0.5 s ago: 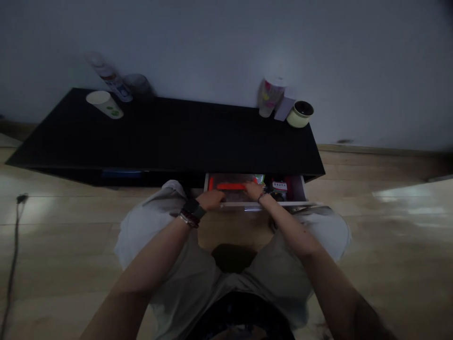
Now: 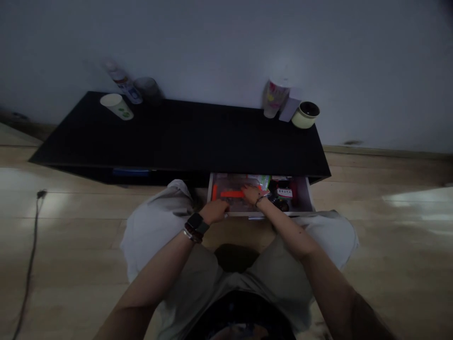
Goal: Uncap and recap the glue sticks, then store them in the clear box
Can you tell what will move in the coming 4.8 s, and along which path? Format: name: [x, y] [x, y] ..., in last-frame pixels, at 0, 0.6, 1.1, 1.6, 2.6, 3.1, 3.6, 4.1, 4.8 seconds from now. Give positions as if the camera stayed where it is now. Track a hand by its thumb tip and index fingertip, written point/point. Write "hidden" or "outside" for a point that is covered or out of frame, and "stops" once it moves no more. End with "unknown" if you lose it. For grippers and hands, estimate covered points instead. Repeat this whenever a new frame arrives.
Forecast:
white drawer: [260, 198] [260, 199] [260, 199] [259, 207] [254, 180] [254, 180] [254, 180] [254, 180] hidden
clear box with orange latches: [239, 193] [241, 199] [242, 210] [263, 258] [286, 173] [272, 159] [246, 120] [227, 77] [249, 76]
clear lid with orange handle: [239, 192] [240, 197] [242, 205] [261, 223] [276, 154] [265, 144] [242, 132] [232, 126] [232, 135]
left hand: [226, 215]/[227, 213] [227, 233]/[235, 227] [230, 233]/[233, 225] [230, 224]/[235, 214] [292, 318]/[319, 265] unknown
right hand: [244, 195]/[242, 191] [243, 196]/[244, 186] [247, 197]/[249, 188] [262, 193]/[264, 183] [270, 149]/[276, 130] [264, 142]/[270, 128] [248, 142]/[247, 127] [242, 131]/[240, 121] [259, 132]/[261, 132]

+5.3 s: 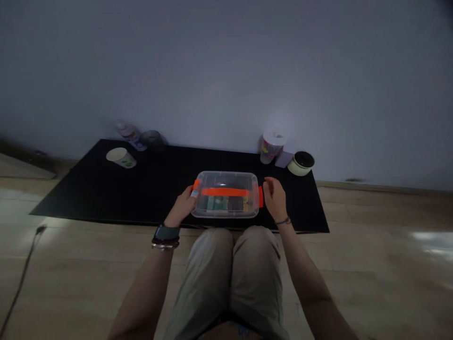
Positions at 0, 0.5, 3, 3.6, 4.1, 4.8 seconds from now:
clear box with orange latches: [226, 196] [231, 196] [202, 186] [194, 180] stops
clear lid with orange handle: [226, 193] [229, 192] [283, 198] stops
green glue stick: hidden hidden [218, 174] [228, 226] [226, 230] [221, 247]
green glue stick: hidden hidden [216, 174] [220, 216] [220, 227] [215, 236]
green glue stick: hidden hidden [197, 196] [188, 192] stops
yellow glue stick: hidden hidden [224, 183] [215, 176] stops
white glue cap: hidden hidden [222, 167] [234, 206] [231, 215] [234, 223]
white glue cap: hidden hidden [214, 167] [224, 203] [220, 215] [217, 222]
white glue cap: hidden hidden [197, 190] [186, 186] stops
left hand: [198, 189]/[198, 188] [198, 190]/[201, 192] [177, 198]/[180, 197] [225, 228]/[223, 206] [236, 240]/[231, 229] [228, 243]/[231, 238]
right hand: [262, 185]/[260, 181] [220, 197]/[229, 190] [214, 172]/[217, 165] [219, 213]/[224, 204] [232, 209]/[230, 219] [230, 217]/[235, 223]

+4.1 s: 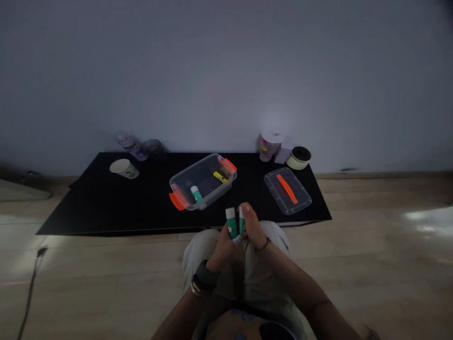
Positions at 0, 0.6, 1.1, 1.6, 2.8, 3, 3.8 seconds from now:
green glue stick: [242, 223] [241, 237] [238, 244] [225, 253] [269, 191] stops
green glue stick: [231, 224] [228, 231] [226, 233] [214, 242] [241, 214] [243, 212] [228, 212]
white glue cap: [241, 211] [245, 218] [244, 223] [261, 176] [252, 180] stops
white glue cap: [230, 212] [228, 219] [228, 221] [217, 228] [244, 204] [246, 202] [266, 175]
left hand: [249, 233]/[241, 225] [242, 237]/[243, 232] [240, 245]/[243, 240] [222, 259]/[229, 256] unknown
right hand: [242, 206]/[240, 215] [240, 213]/[245, 218] [237, 218]/[244, 223] [263, 176]/[263, 180] [244, 192]/[248, 189] [237, 201]/[243, 201] [266, 177]/[268, 174]

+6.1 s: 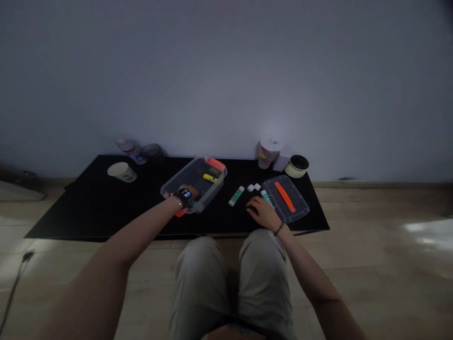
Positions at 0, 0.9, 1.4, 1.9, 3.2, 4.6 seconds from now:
green glue stick: hidden [220, 207] [236, 237] [208, 255] [256, 188] [253, 190]
white glue cap: hidden [226, 198] [246, 229] [313, 207] [250, 199] [250, 199]
left hand: [195, 201]/[196, 199] [228, 204]/[230, 201] [246, 248]/[244, 244] [215, 252]/[216, 263] [232, 233]/[232, 223] [211, 179]/[210, 175]
right hand: [248, 210]/[246, 208] [226, 217]/[222, 213] [234, 227]/[234, 218] [295, 198]/[290, 199] [254, 190]/[258, 188] [254, 213]/[251, 214]

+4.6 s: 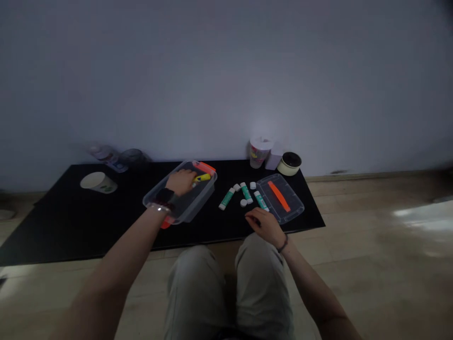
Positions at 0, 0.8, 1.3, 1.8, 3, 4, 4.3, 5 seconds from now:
yellow glue stick: [202, 178] [220, 221] [226, 266] [199, 254] [214, 193] stops
yellow glue cap: hidden [225, 209] [233, 259] [304, 199] [236, 182] stops
left hand: [199, 183]/[198, 180] [227, 217]/[231, 218] [234, 267]/[239, 269] [203, 246]/[209, 254] [214, 227]/[216, 215] [196, 168]/[198, 194] [202, 182]/[204, 203] [226, 197]/[223, 205]
right hand: [247, 218]/[244, 218] [233, 220]/[231, 211] [230, 253]/[240, 258] [274, 190]/[273, 191] [244, 224]/[242, 227] [260, 169]/[253, 193] [255, 177]/[252, 198] [244, 194]/[247, 196]

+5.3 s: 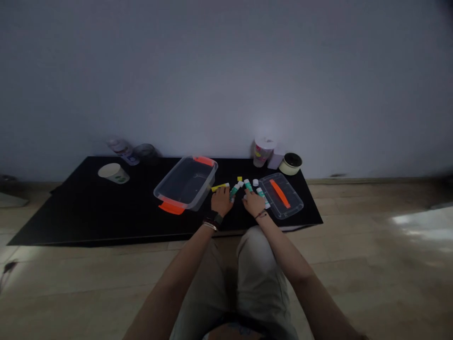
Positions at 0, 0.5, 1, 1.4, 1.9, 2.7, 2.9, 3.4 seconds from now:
green glue stick: [234, 192] [227, 199] [226, 203] [223, 203] [228, 197] [230, 207] stops
white glue cap: [246, 196] [246, 191] [235, 192] [229, 194] [235, 190] [239, 196] stops
left hand: [232, 197]/[229, 189] [225, 205]/[225, 201] [226, 209]/[225, 203] [223, 206]/[225, 204] [230, 198]/[230, 195] [236, 207]/[232, 215] [237, 207]/[232, 216] [238, 210]/[233, 213]
right hand: [243, 199]/[245, 192] [246, 191]/[246, 190] [234, 191]/[233, 189] [228, 194]/[227, 194] [238, 188]/[234, 188] [236, 187]/[241, 199] [237, 187]/[241, 199] [236, 187]/[238, 197]

